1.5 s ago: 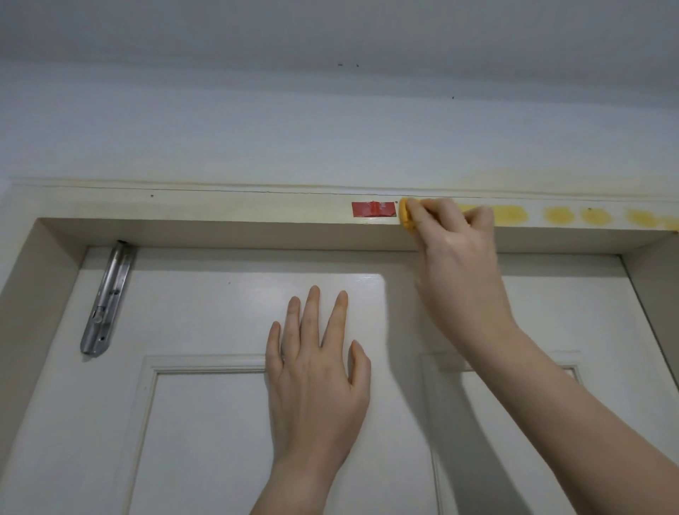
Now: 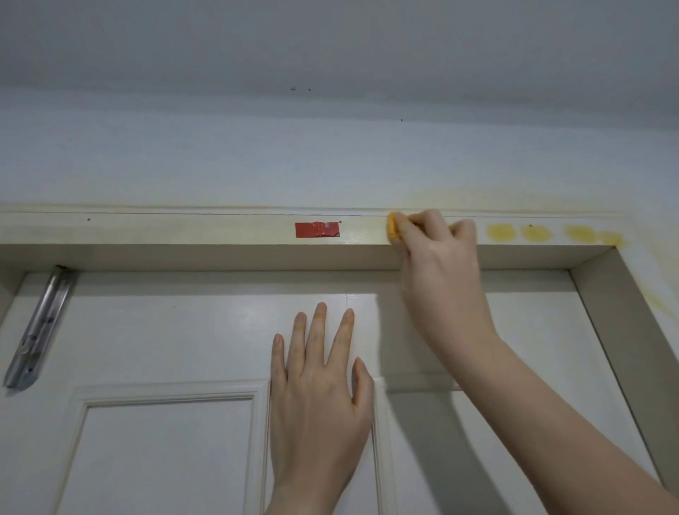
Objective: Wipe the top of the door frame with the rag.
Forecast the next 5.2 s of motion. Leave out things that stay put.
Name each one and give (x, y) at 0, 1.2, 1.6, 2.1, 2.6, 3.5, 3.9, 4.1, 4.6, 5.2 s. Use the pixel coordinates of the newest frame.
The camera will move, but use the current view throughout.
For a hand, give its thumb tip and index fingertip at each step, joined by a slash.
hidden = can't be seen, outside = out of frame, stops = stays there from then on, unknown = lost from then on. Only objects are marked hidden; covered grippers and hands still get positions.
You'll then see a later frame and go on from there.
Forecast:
orange-yellow rag: (394, 227) (462, 233) (471, 236) (449, 241) (475, 229) (542, 238) (555, 238) (531, 230) (577, 231) (592, 240)
left hand: (354, 363)/(346, 311) (380, 367)/(364, 314) (380, 367)/(365, 313) (396, 358)/(373, 309) (419, 350)/(390, 302) (431, 347)/(400, 301) (464, 345)/(436, 298) (476, 346)/(447, 299) (491, 354)/(462, 305) (510, 361)/(480, 311)
right hand: (416, 253)/(401, 232) (481, 249)/(465, 234) (487, 249)/(475, 235) (475, 260)/(456, 241) (496, 239)/(481, 229) (563, 246)/(546, 236) (575, 246)/(559, 233) (553, 236)/(535, 224) (598, 235)/(578, 228) (618, 244)/(593, 236)

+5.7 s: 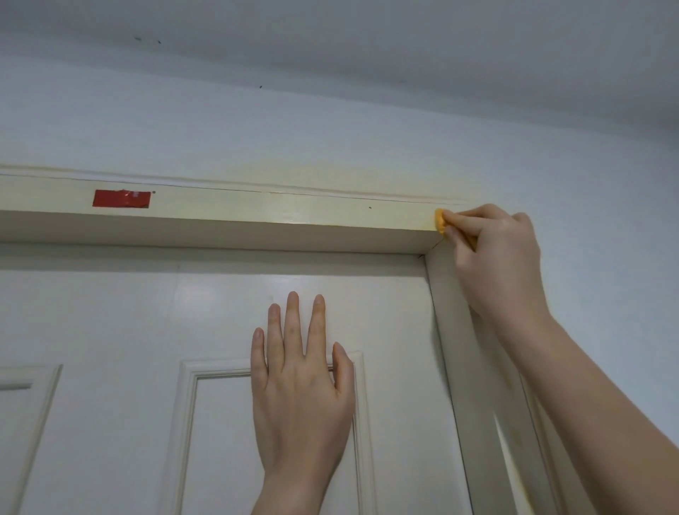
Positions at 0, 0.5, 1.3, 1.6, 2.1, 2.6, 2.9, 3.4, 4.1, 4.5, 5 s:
orange-yellow rag: (440, 221) (436, 225) (289, 213) (381, 217) (280, 212) (200, 208) (221, 209) (206, 203) (378, 216) (439, 218) (453, 223)
left hand: (335, 349)/(315, 298) (335, 353)/(318, 301) (237, 348)/(226, 296) (221, 351)/(214, 298) (210, 360)/(195, 306) (152, 373)/(142, 316) (150, 375)/(139, 317) (156, 369)/(139, 315) (235, 361)/(205, 315) (287, 363)/(256, 316) (321, 359)/(288, 315)
right hand: (455, 225)/(444, 213) (444, 232)/(439, 222) (301, 224)/(292, 215) (391, 238)/(382, 222) (295, 229)/(282, 221) (226, 243)/(204, 230) (246, 237)/(223, 222) (227, 210)/(211, 214) (385, 219)/(381, 218) (445, 219)/(445, 222) (429, 223)/(435, 229)

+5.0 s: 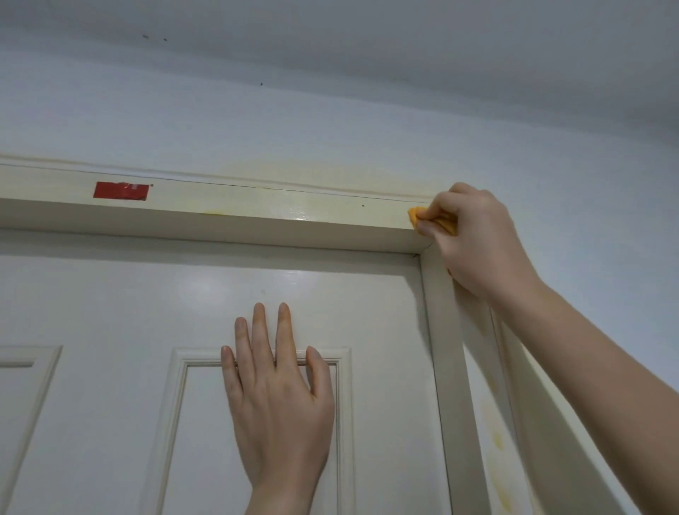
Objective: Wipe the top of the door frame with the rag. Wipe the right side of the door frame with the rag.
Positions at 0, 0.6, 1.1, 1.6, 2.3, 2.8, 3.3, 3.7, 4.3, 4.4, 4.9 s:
orange-yellow rag: (445, 223) (479, 222) (479, 221) (488, 267) (487, 296) (485, 249) (479, 254) (473, 244) (440, 232) (410, 229) (259, 218)
left hand: (308, 353)/(278, 309) (315, 354)/(287, 308) (320, 357)/(295, 312) (344, 366)/(322, 318) (346, 370)/(326, 321) (348, 370)/(328, 321) (347, 371)/(329, 320) (350, 372)/(332, 321) (314, 367)/(301, 315) (294, 363)/(281, 311) (182, 368)/(179, 315)
right hand: (421, 223)/(427, 229) (447, 221)/(453, 227) (446, 218)/(450, 222) (455, 267)/(454, 265) (454, 292)/(451, 289) (458, 240)/(457, 240) (449, 251)/(447, 247) (443, 241)/(446, 241) (413, 227)/(422, 236) (385, 226)/(394, 236) (249, 217)/(255, 230)

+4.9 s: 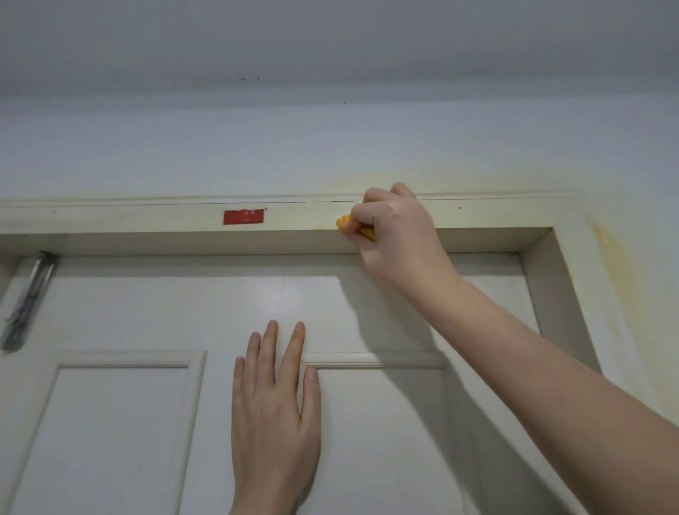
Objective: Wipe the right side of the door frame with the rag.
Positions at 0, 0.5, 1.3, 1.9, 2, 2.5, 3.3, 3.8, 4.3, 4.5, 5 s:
orange-yellow rag: (362, 229) (366, 232) (299, 210) (496, 214) (536, 215) (591, 212) (610, 256) (633, 282) outside (670, 329) outside
left hand: (306, 370)/(297, 322) (267, 382)/(261, 332) (262, 381)/(260, 332) (274, 369)/(261, 327) (289, 370)/(274, 327) (388, 383)/(366, 334) (400, 385)/(374, 336) (409, 387)/(385, 339) (413, 393)/(389, 341) (410, 392)/(388, 342) (438, 412)/(413, 355)
right hand: (351, 229)/(359, 241) (343, 228)/(351, 239) (291, 210)/(282, 217) (466, 211)/(470, 212) (500, 211)/(501, 212) (546, 219)/(546, 217) (572, 265)/(571, 263) (586, 286)/(581, 282) (626, 354)/(617, 344) (617, 326)/(613, 319) (640, 367)/(636, 358)

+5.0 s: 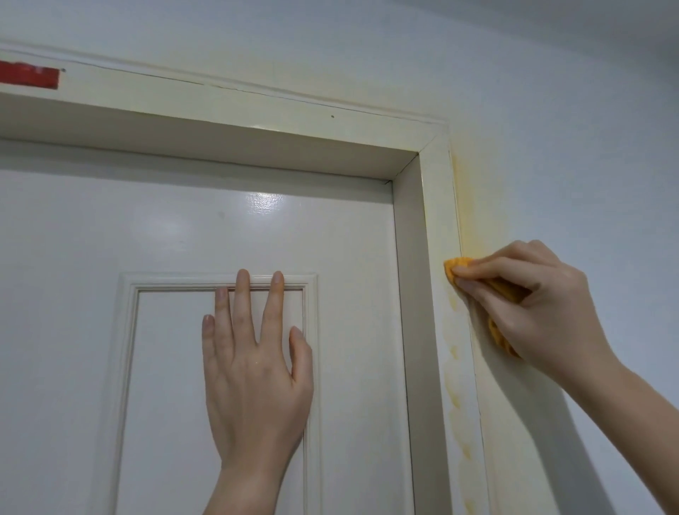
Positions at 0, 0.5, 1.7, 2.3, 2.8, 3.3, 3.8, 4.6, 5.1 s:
orange-yellow rag: (499, 289) (475, 309) (485, 341) (488, 402) (439, 378) (440, 399) (436, 393) (503, 462) (508, 480)
left hand: (288, 331)/(268, 275) (308, 346)/(290, 293) (310, 366)/(287, 313) (309, 367)/(287, 315) (309, 366)/(286, 315) (307, 372)/(286, 321) (309, 381)/(287, 326) (306, 394)/(285, 343) (307, 400)/(288, 349)
right hand: (460, 282)/(459, 275) (437, 302)/(435, 294) (448, 329)/(447, 321) (450, 387)/(448, 374) (443, 385)/(438, 380) (444, 412)/(440, 405) (448, 404)/(440, 390) (468, 435)/(468, 425) (465, 450)/(464, 441)

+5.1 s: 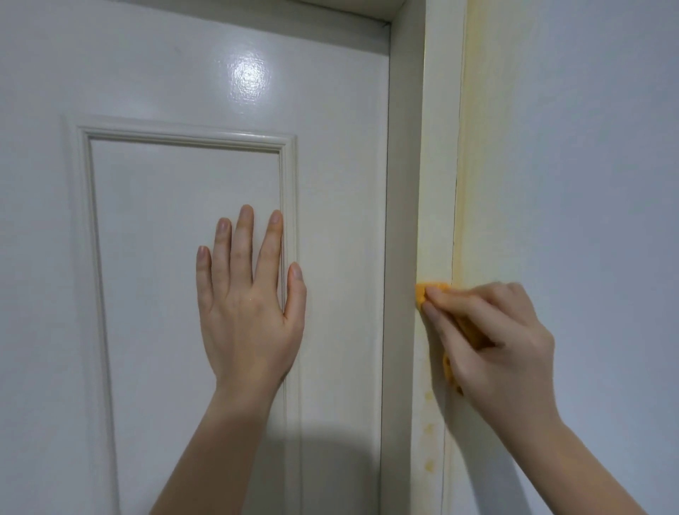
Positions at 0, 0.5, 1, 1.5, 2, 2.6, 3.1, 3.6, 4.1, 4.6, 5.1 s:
orange-yellow rag: (467, 328) (448, 163) (439, 292) (447, 184) (463, 372) (464, 395) (459, 444) (446, 474) (459, 492) outside outside
left hand: (284, 263)/(263, 211) (287, 268)/(265, 214) (285, 272)/(263, 217) (285, 273)/(262, 218) (286, 289)/(261, 235) (284, 292)/(261, 241) (286, 297)/(262, 244) (283, 316)/(261, 265) (281, 324)/(261, 276) (282, 329)/(259, 279) (283, 330)/(262, 281)
right hand: (432, 306)/(432, 299) (412, 146)/(424, 155) (410, 270)/(413, 271) (412, 170)/(420, 169) (431, 345)/(435, 343) (437, 371)/(439, 369) (432, 410)/(432, 412) (421, 438)/(421, 440) (434, 458)/(433, 455) outside outside

